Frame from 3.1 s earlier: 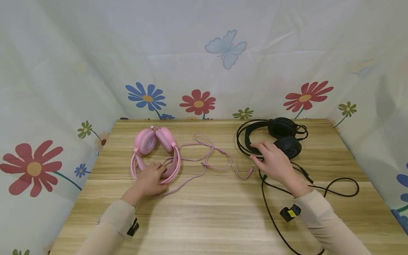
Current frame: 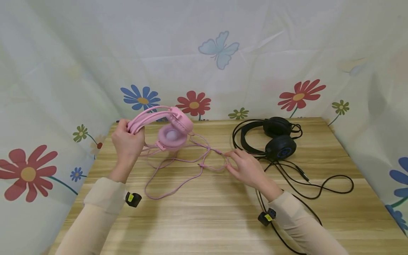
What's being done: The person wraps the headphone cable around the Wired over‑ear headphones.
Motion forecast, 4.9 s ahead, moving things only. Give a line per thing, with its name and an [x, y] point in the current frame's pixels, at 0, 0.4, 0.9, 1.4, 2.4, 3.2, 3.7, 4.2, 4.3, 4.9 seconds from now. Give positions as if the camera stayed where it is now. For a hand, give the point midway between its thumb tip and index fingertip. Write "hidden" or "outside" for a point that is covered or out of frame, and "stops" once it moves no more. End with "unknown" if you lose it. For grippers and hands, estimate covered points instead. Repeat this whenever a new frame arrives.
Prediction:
pink wired over-ear headphones: [166, 127] [176, 124] [185, 120] [190, 121] [190, 114] [175, 114] [167, 108] [168, 117] [169, 119] [190, 136]
left hand: [142, 127] [143, 124] [141, 125] [143, 130] [148, 128] [139, 125] [131, 124] [137, 130] [139, 130] [161, 135]
right hand: [227, 159] [221, 158] [217, 149] [206, 156] [210, 163] [245, 157] [263, 164] [274, 141] [269, 141] [236, 137]

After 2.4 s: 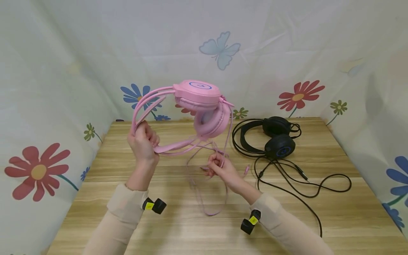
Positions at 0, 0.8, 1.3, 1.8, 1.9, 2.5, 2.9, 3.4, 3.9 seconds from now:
pink wired over-ear headphones: [191, 113] [176, 113] [168, 108] [170, 116] [171, 118] [191, 135] [197, 140] [208, 148] [211, 153]
left hand: [151, 127] [142, 124] [133, 123] [139, 129] [141, 130] [162, 134] [174, 135] [183, 139] [178, 140]
right hand: [211, 162] [246, 157] [263, 163] [273, 140] [269, 141] [237, 137] [230, 130] [223, 125] [225, 124]

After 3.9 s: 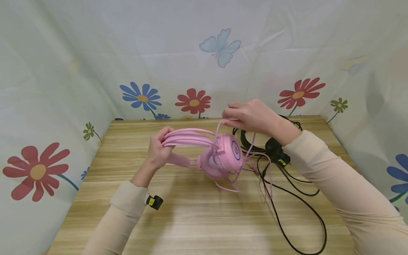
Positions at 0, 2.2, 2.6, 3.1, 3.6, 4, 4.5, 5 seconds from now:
pink wired over-ear headphones: [212, 152] [212, 121] [198, 108] [190, 114] [189, 113] [195, 119] [179, 109] [187, 117]
left hand: [179, 139] [174, 130] [163, 126] [156, 127] [153, 126] [158, 123] [143, 119] [157, 124]
right hand: [227, 122] [212, 149] [212, 163] [220, 167] [225, 165] [226, 161] [235, 157] [222, 155]

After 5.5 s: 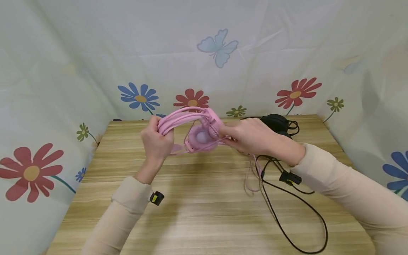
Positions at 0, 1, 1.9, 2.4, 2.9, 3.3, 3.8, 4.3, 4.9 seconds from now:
pink wired over-ear headphones: [196, 130] [202, 151] [219, 162] [218, 143] [202, 117] [181, 104] [170, 97] [204, 111] [216, 118]
left hand: [170, 126] [180, 137] [178, 140] [174, 133] [158, 124] [141, 120] [133, 119] [153, 125] [162, 127]
right hand: [226, 141] [234, 123] [219, 125] unknown

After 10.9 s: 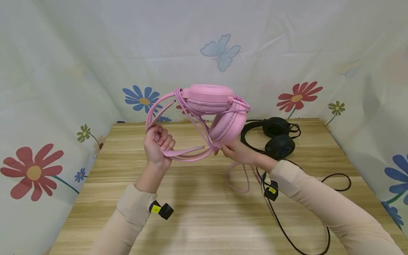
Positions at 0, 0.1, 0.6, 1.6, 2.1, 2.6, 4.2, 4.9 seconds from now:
pink wired over-ear headphones: [204, 119] [204, 119] [194, 116] [182, 115] [195, 125] [204, 132] [221, 162] [229, 158]
left hand: [165, 131] [165, 131] [160, 129] [152, 124] [165, 127] [176, 128] [183, 145] [183, 145]
right hand: [218, 150] [217, 153] [218, 163] [237, 160] [232, 148] [232, 132] [231, 124] [224, 132]

